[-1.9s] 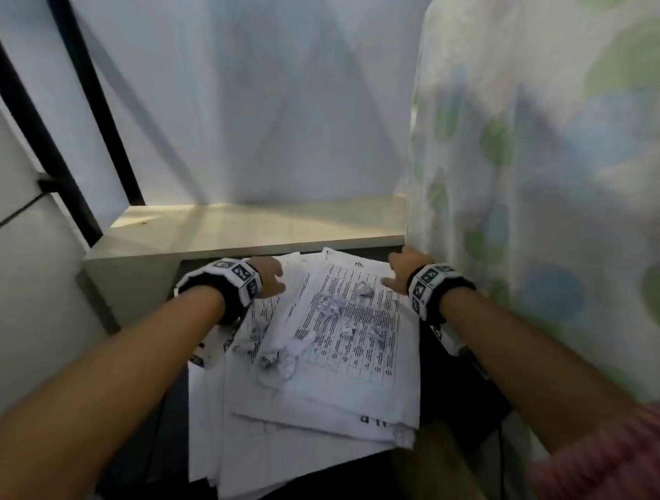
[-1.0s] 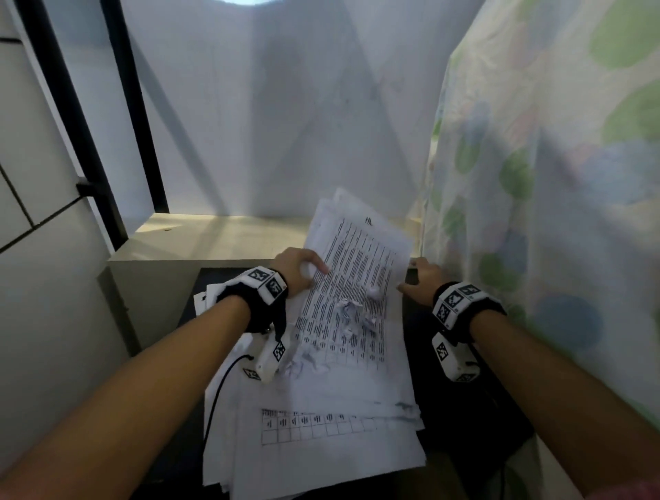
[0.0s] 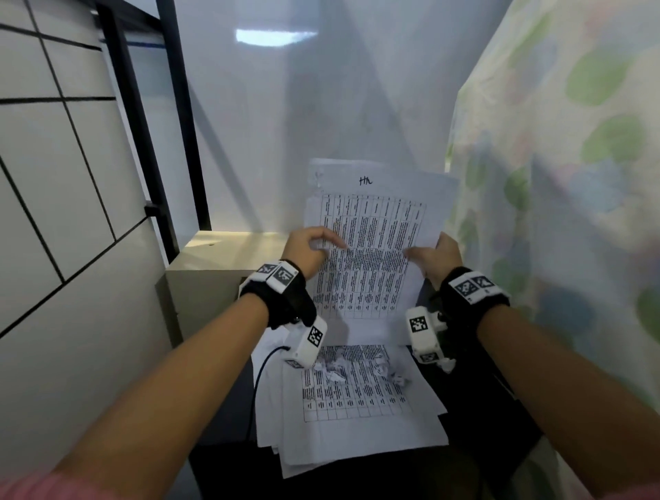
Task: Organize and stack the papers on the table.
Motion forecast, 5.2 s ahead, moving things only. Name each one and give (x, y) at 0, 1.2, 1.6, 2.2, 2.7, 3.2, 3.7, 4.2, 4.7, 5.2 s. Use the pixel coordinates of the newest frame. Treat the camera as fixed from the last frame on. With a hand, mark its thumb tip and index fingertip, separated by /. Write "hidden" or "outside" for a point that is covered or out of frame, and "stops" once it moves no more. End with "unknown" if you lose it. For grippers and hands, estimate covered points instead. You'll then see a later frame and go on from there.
stack of printed papers: (369, 258) (411, 254) (406, 270) (399, 275) (386, 260) (375, 224) (367, 202) (348, 231) (364, 201) (353, 193)
left hand: (321, 252)/(339, 245) (309, 348)/(283, 331) (300, 337)/(282, 329) (303, 331)/(298, 327) (313, 296)/(304, 285) (318, 255)/(301, 240) (313, 228)/(314, 202) (307, 234)/(314, 221) (327, 187)/(319, 205) (321, 214)/(304, 201)
right hand: (403, 252)/(410, 239) (448, 256)/(454, 255) (443, 270)/(447, 268) (434, 274)/(435, 275) (415, 267)/(419, 271) (403, 229)/(401, 231) (396, 202)/(396, 212) (379, 205)/(381, 210) (395, 188)/(399, 209) (379, 202)/(385, 196)

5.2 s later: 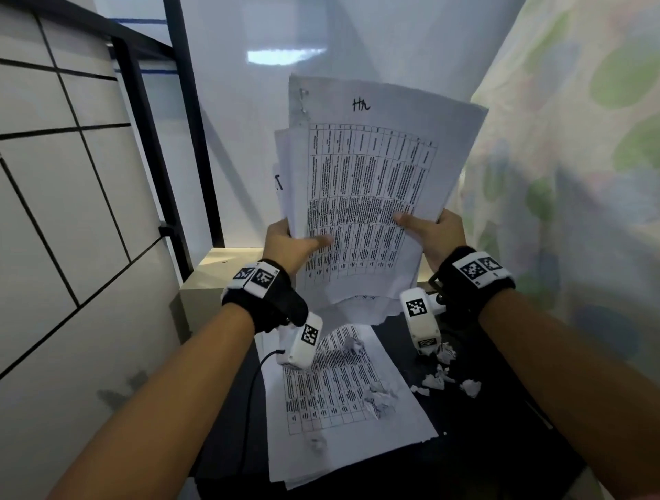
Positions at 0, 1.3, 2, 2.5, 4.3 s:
stack of printed papers: (363, 209) (338, 230) (326, 257) (338, 264) (387, 241)
left hand: (331, 231)/(313, 218) (303, 201)/(282, 196) (299, 241)/(264, 229) (298, 241)/(278, 217) (293, 353)/(290, 357)
right hand: (391, 216)/(397, 210) (369, 209)/(375, 202) (355, 252)/(362, 239) (379, 241)/(387, 217) (428, 243)/(431, 244)

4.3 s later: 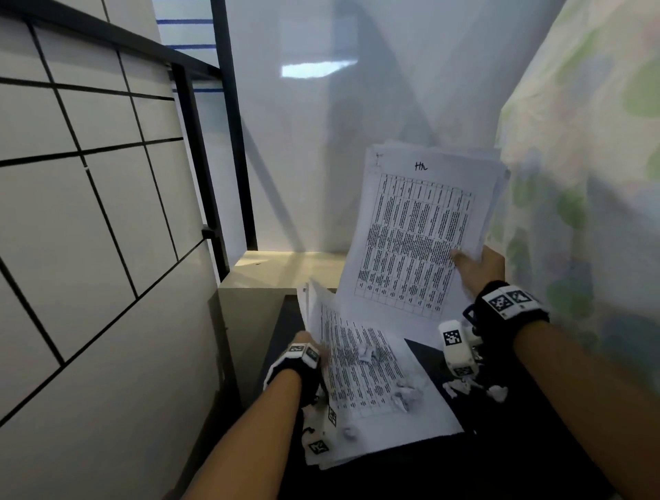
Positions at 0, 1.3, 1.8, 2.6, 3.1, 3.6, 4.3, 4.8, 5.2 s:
stack of printed papers: (415, 245) (391, 210) (336, 265) (336, 271) (331, 277) (332, 252) (336, 271) (340, 265) (336, 271)
left hand: (321, 350)/(319, 354) (350, 216)/(307, 185) (309, 250)/(283, 235) (300, 230)/(290, 223) (304, 232)/(299, 220) (285, 204)/(279, 191) (293, 238)/(287, 224) (289, 217)/(284, 199) (284, 242)/(279, 231)
right hand: (455, 248)/(459, 249) (422, 219)/(427, 213) (370, 270)/(387, 248) (370, 190)/(398, 122) (299, 229)/(278, 181) (373, 230)/(379, 220) (370, 256)/(370, 242) (389, 227)/(390, 216) (387, 245)/(385, 231)

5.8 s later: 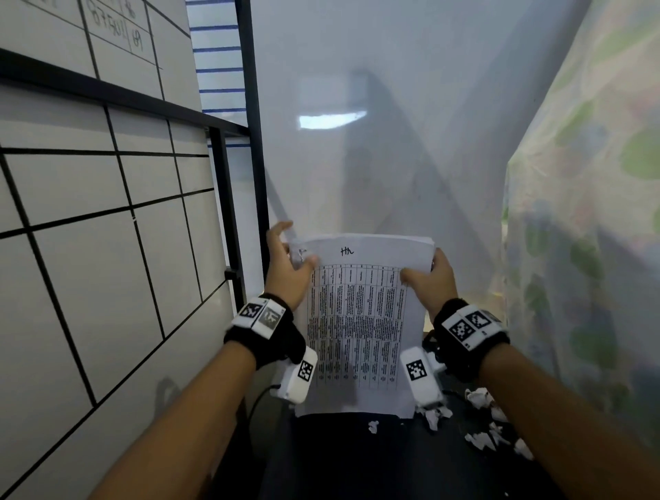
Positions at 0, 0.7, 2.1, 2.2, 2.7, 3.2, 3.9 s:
left hand: (312, 254)/(295, 224) (318, 252)/(299, 257) (313, 296)/(302, 283) (311, 286)/(291, 258) (333, 277)/(322, 277) (311, 248)/(301, 237) (290, 233)/(295, 233)
right hand: (402, 273)/(412, 255) (409, 269)/(414, 253) (402, 304)/(408, 286) stops

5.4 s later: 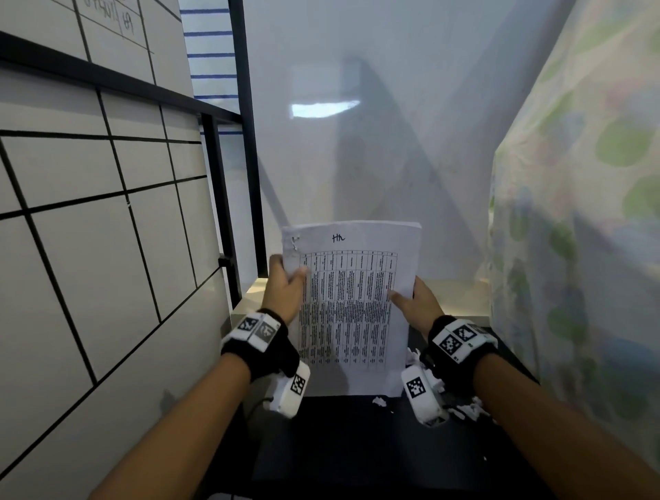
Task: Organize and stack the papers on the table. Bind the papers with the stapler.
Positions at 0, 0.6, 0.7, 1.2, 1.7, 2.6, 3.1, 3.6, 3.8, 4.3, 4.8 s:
stack of printed papers: (349, 309) (346, 309) (347, 309) (349, 313) (335, 311) (341, 316) (347, 319) (339, 324) (339, 321) (350, 315) (343, 313)
black stapler: hidden (540, 406) (541, 416) (502, 301) (344, 199) (302, 201) (303, 200) (339, 190) (403, 186) (520, 368) hidden
left hand: (303, 263)/(298, 259) (304, 252)/(296, 242) (304, 252)/(294, 242) (302, 253)/(298, 236) (303, 256)/(303, 243) (303, 260)/(310, 260) (309, 259)/(312, 257) (310, 257)/(313, 254) (309, 259)/(315, 257) (314, 251)/(317, 246) (304, 246)/(308, 243)
right hand: (386, 290)/(391, 278) (526, 422)/(546, 407) (527, 438)/(549, 418) (479, 298)/(486, 305) (318, 189)/(331, 184) (286, 196)/(293, 208) (290, 198)/(299, 211) (324, 170)/(328, 183) (398, 160)/(397, 169) (494, 369)/(529, 375) (514, 411)/(546, 410)

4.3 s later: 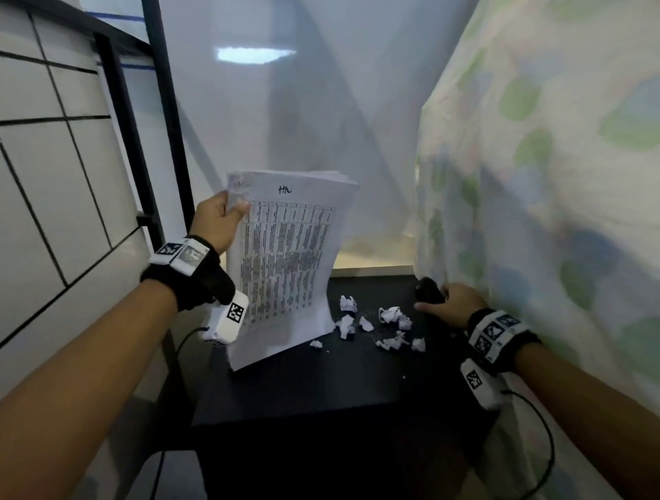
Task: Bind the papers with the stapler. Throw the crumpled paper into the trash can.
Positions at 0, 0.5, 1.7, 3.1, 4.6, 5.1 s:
stack of printed papers: (286, 264) (279, 262) (287, 199) (272, 335) stops
black stapler: (433, 299) hidden (471, 358) (471, 358) hidden hidden
crumpled paper wad: (345, 326) (345, 326) (345, 326) (345, 326) (369, 326) hidden
left hand: (245, 199)/(249, 195) (234, 194)/(239, 192) (229, 279)/(228, 263) (225, 362)/(224, 363) (366, 338)/(370, 323) (344, 311)/(339, 309)
right hand: (414, 304)/(440, 306) (428, 338)/(452, 334) (346, 275)/(341, 265) (319, 356)/(326, 352) (381, 319)/(374, 319) (373, 319)/(377, 316)

